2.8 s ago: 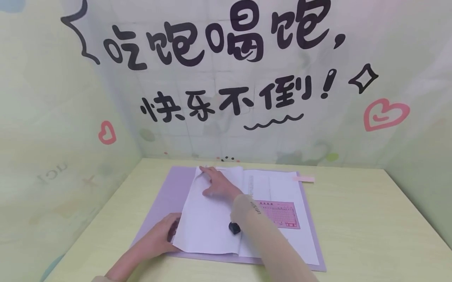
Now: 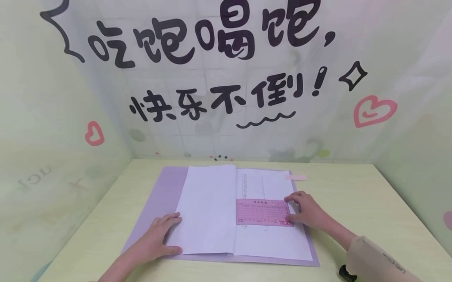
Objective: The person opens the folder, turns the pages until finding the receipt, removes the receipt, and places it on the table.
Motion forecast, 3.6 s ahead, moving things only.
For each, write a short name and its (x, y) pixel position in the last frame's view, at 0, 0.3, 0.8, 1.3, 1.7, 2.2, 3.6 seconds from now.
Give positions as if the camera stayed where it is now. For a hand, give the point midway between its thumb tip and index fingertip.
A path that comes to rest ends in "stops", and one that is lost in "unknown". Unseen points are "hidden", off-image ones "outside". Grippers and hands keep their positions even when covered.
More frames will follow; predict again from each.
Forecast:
pink receipt: (264, 211) (264, 213) (265, 212) (265, 212) (274, 211) (299, 200) (331, 199)
right hand: (278, 209) (278, 211) (278, 208) (279, 205) (289, 205) (315, 197) (345, 196)

